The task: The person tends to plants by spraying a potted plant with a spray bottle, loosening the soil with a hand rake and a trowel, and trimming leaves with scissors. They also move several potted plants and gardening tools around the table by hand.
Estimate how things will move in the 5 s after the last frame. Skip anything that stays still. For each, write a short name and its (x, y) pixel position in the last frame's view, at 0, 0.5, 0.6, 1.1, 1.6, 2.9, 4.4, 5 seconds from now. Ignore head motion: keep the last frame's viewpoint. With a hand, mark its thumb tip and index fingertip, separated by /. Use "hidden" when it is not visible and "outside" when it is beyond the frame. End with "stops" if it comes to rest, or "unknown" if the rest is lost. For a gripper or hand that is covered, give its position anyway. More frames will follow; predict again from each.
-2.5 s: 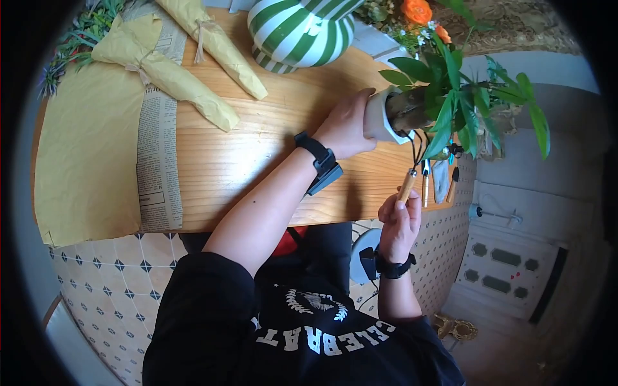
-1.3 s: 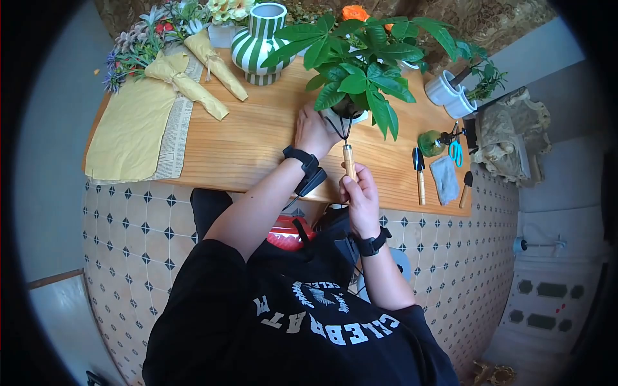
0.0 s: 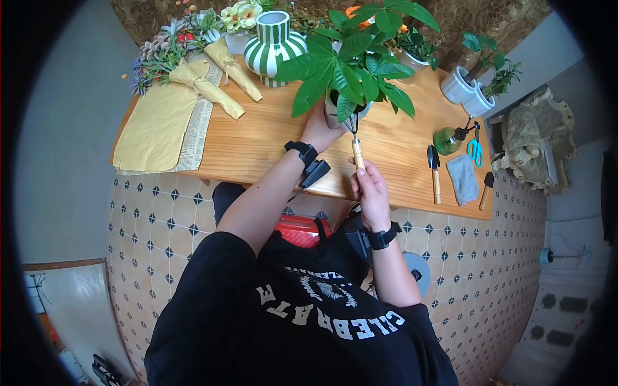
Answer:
money tree in white pot: (350, 89) (350, 88) (349, 88) (353, 90) (359, 90) (360, 90) stops
wooden-handled hand rake: (356, 144) (369, 146) (368, 144) (370, 150) (369, 153) (366, 149) (364, 148) (374, 150)
left hand: (346, 129)/(330, 97) (346, 125)/(334, 109) (346, 127)/(335, 112) (350, 130)/(332, 108) (353, 132)/(339, 107) stops
right hand: (360, 169)/(350, 161) (370, 169)/(360, 163) (368, 168)/(359, 162) (372, 174)/(362, 168) (370, 177)/(362, 171) (367, 174)/(361, 166) (366, 174)/(358, 166) (373, 175)/(365, 165)

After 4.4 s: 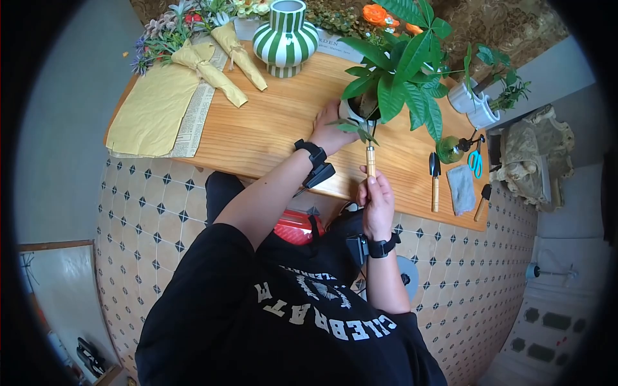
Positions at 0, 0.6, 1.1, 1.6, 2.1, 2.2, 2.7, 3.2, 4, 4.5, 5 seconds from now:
money tree in white pot: (370, 91) (373, 92) (371, 94) (372, 94) (363, 96) (364, 95) (355, 97) (353, 84) (349, 83) (358, 89) (356, 89)
wooden-handled hand rake: (371, 151) (380, 153) (373, 156) (401, 161) (410, 156) (408, 156) (408, 159) (406, 161) stops
left hand: (359, 133)/(345, 105) (356, 135)/(345, 104) (359, 137)/(343, 104) (360, 138)/(344, 103) (358, 139)/(347, 107) (357, 140)/(347, 110) (357, 137)/(348, 117) (359, 138)/(354, 114) (357, 137)/(351, 113) (362, 137)/(351, 115) (353, 139)/(337, 105)
right hand: (371, 177)/(362, 168) (378, 179)/(369, 168) (374, 182)/(365, 175) (398, 183)/(389, 178) (415, 172)/(409, 175) (413, 173)/(408, 172) (408, 179)/(415, 171) (410, 184)/(420, 176) (412, 184)/(419, 177) (415, 181)/(418, 176) (453, 207)/(452, 206)

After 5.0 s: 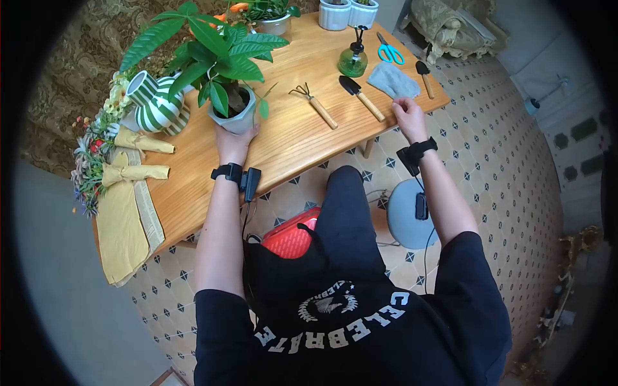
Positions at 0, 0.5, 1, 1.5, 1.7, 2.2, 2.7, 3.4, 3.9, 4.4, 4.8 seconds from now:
wooden-handled black trowel: (362, 97) (365, 94) (314, 75) (262, 79) (259, 87) (262, 94) (267, 82) (258, 118) (263, 123) (268, 105) (258, 112)
left hand: (257, 126)/(227, 114) (250, 132)/(223, 120) (242, 135)/(213, 120) stops
right hand: (394, 104)/(395, 103) (380, 106)/(385, 109) (345, 50)/(335, 57) (271, 55)/(269, 53) (268, 65)/(264, 63) (274, 86)/(272, 77) (281, 65)/(273, 59) (274, 128)/(273, 113) (281, 129)/(275, 115) (282, 89)/(275, 83) (267, 101)/(268, 103)

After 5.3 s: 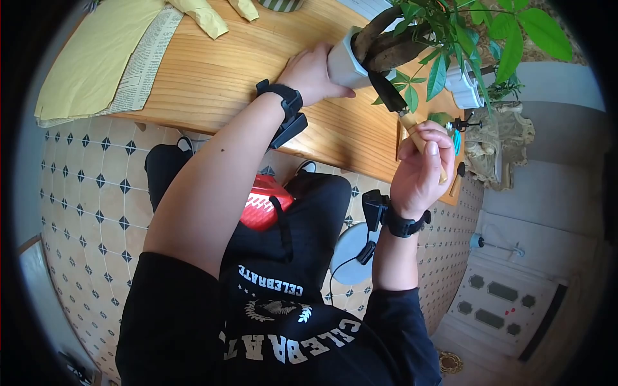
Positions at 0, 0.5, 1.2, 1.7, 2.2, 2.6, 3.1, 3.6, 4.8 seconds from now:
wooden-handled black trowel: (407, 119) (410, 121) (393, 122) (399, 114) (386, 111) (380, 109) (375, 105) (379, 107) (420, 107)
right hand: (433, 143)/(424, 135) (427, 145)/(425, 138) (391, 152)/(390, 147) (411, 147)/(408, 128) (389, 141)/(384, 133) (378, 140)/(376, 132) (368, 138)/(367, 130) (376, 140)/(378, 126) (431, 129)/(434, 112)

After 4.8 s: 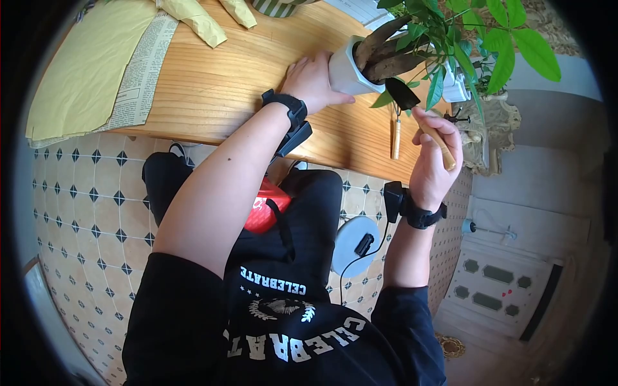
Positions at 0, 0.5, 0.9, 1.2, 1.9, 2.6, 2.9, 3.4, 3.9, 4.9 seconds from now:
money tree in white pot: (382, 56) (383, 57) (375, 58) (363, 53) (304, 29) (387, 48) (375, 42) (378, 46) (370, 43) (377, 39)
wooden-handled black trowel: (418, 115) (421, 114) (458, 128) (463, 98) (455, 61) (474, 77) (477, 74) (467, 77) (463, 75) hidden
left hand: (348, 98)/(329, 56) (347, 98)/(330, 56) (345, 98)/(332, 52) (348, 96)/(336, 49) (312, 99)/(312, 78) (384, 91)/(382, 53) (376, 87)/(371, 54) (383, 90)/(376, 59) (368, 81)/(375, 50) (377, 72)/(370, 38)
right hand: (428, 135)/(431, 120) (434, 131)/(439, 116) (481, 134)/(484, 123) (484, 111)/(483, 106) (477, 52)/(464, 51) (476, 80)/(467, 82) (477, 79)/(467, 81) (474, 74)/(466, 78) (472, 71)/(472, 59) (478, 83)/(462, 81)

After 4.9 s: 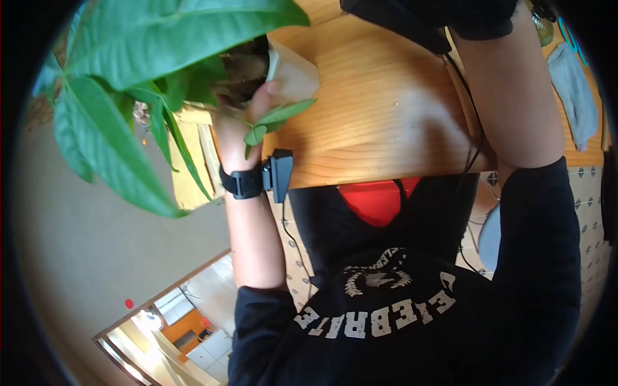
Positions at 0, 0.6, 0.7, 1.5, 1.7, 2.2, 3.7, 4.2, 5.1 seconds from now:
money tree in white pot: (227, 72) (197, 72) (200, 74) (201, 76) (202, 77) (205, 80) (231, 77) stops
left hand: (278, 81)/(239, 62) (263, 78)/(232, 56) (269, 80)/(227, 55) (277, 85)/(233, 55) (277, 85)/(233, 55) (277, 86)/(235, 54) (276, 101)/(242, 64) (278, 100)/(257, 77) (268, 104)/(245, 82)

